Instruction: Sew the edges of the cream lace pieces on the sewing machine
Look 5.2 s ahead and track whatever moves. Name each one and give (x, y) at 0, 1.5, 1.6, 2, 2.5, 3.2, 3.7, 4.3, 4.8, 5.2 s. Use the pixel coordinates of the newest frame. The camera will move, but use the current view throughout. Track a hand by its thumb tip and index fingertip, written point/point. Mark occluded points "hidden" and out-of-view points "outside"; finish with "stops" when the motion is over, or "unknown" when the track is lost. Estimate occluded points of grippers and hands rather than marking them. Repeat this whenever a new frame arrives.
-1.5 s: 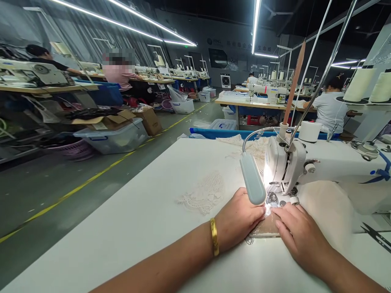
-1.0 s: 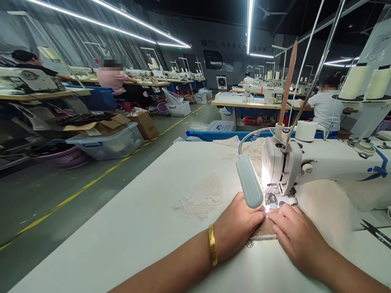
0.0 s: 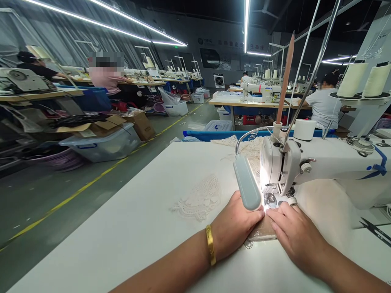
cream lace piece: (200, 199) (200, 199) (200, 199) (200, 199) (195, 206) (260, 249) (256, 254) (255, 255) outside (272, 256)
right hand: (279, 222)/(265, 216) (281, 221)/(272, 211) (281, 224)/(273, 213) (279, 227)/(271, 216) (279, 227)/(271, 218) (281, 223)/(272, 215) (275, 248)/(278, 262) (273, 246)/(275, 258) (278, 246)/(269, 244) (271, 237)/(273, 237)

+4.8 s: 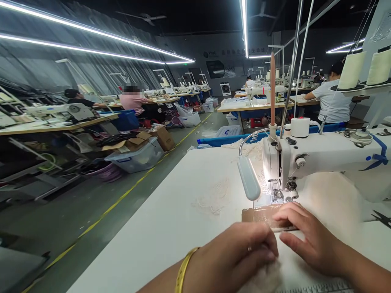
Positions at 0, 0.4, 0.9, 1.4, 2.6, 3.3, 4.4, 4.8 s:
cream lace piece: (264, 275) (275, 241) (280, 241) (281, 243) (241, 252) (261, 228) (264, 227) (266, 224)
left hand: (271, 241)/(269, 254) (270, 211)/(271, 218) (274, 216)/(271, 224) (275, 217)/(272, 229) (265, 221)/(254, 231) unknown
right hand: (283, 234)/(276, 233) (277, 227)/(280, 227) (277, 225)/(278, 220) (279, 218)/(285, 221) (272, 242)/(280, 250) (291, 226)/(274, 227) (292, 229)/(269, 224) (291, 227)/(270, 225)

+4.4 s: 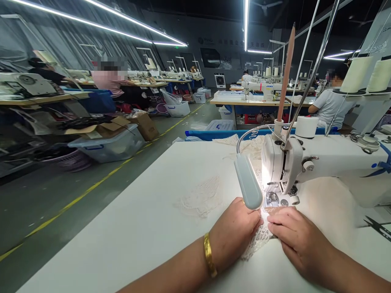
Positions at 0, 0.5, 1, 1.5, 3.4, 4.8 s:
cream lace piece: (258, 234) (260, 230) (260, 232) (261, 228) (266, 215) (266, 201)
left hand: (256, 216)/(258, 229) (256, 216)/(256, 230) (258, 216)/(255, 228) (269, 219)/(266, 209) (262, 215)/(265, 226) (262, 204)/(263, 214)
right hand: (288, 236)/(264, 232) (287, 235)/(265, 232) (287, 234)/(266, 232) (287, 233)/(266, 230) (285, 227)/(270, 230) (284, 211)/(275, 200)

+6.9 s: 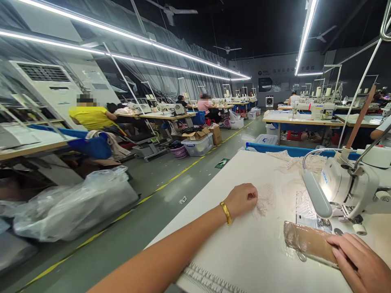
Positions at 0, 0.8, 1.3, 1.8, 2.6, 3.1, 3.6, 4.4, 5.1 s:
cream lace piece: (264, 199) (318, 265) (319, 261) (321, 261) (295, 258) (300, 243) (307, 241) (307, 240) (314, 237)
left hand: (254, 201)/(255, 204) (325, 235)/(319, 245) (327, 235)/(316, 243) (327, 237)/(316, 242) (322, 240)/(310, 240) (321, 236)/(312, 227) (312, 210)/(308, 211) (311, 214)/(310, 217) (321, 229)/(317, 222)
right hand: (335, 252)/(324, 244) (334, 253)/(323, 246) (329, 252)/(327, 245) (333, 243)/(340, 253) (322, 269)/(333, 281) (339, 246)/(336, 253) (343, 257)/(328, 257) (343, 258)/(329, 260) (340, 254)/(325, 252)

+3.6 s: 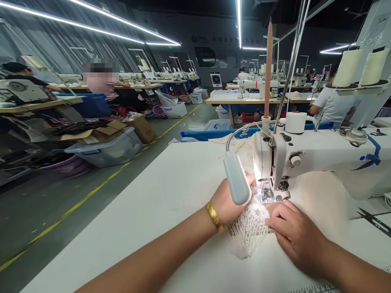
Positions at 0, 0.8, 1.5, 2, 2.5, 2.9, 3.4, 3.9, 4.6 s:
cream lace piece: (249, 228) (249, 226) (256, 220) (256, 218) (258, 215) (260, 212) (261, 208) stops
left hand: (255, 193)/(251, 196) (256, 197)/(254, 200) (263, 209)/(262, 203) (262, 210)/(263, 202) (259, 207)/(261, 210) (257, 210)/(259, 222) (255, 208)/(258, 219) (258, 211)/(261, 219) (256, 212)/(264, 216)
right hand: (281, 226)/(269, 234) (281, 228)/(269, 236) (278, 225)/(265, 231) (278, 224)/(260, 225) (278, 225)/(272, 238) (279, 222)/(268, 228) (280, 219)/(273, 228) (279, 217)/(266, 219) (277, 216)/(268, 220)

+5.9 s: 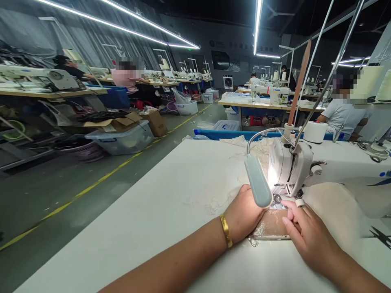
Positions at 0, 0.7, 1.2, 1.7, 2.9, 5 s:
cream lace piece: (269, 203) (247, 198) (247, 198) (247, 198) hidden hidden
cream lace piece: (209, 195) (211, 198) (260, 238) (267, 266) (279, 251) (252, 241)
left hand: (269, 205)/(272, 210) (197, 198)/(192, 200) (248, 268)/(235, 272) (249, 254)/(246, 254) (278, 232)/(278, 226) (260, 176)/(257, 178)
right hand: (291, 217)/(282, 207) (288, 229)/(280, 219) (290, 224)/(281, 220) (281, 246)/(271, 248) (280, 235)/(282, 238) (295, 240)/(290, 252)

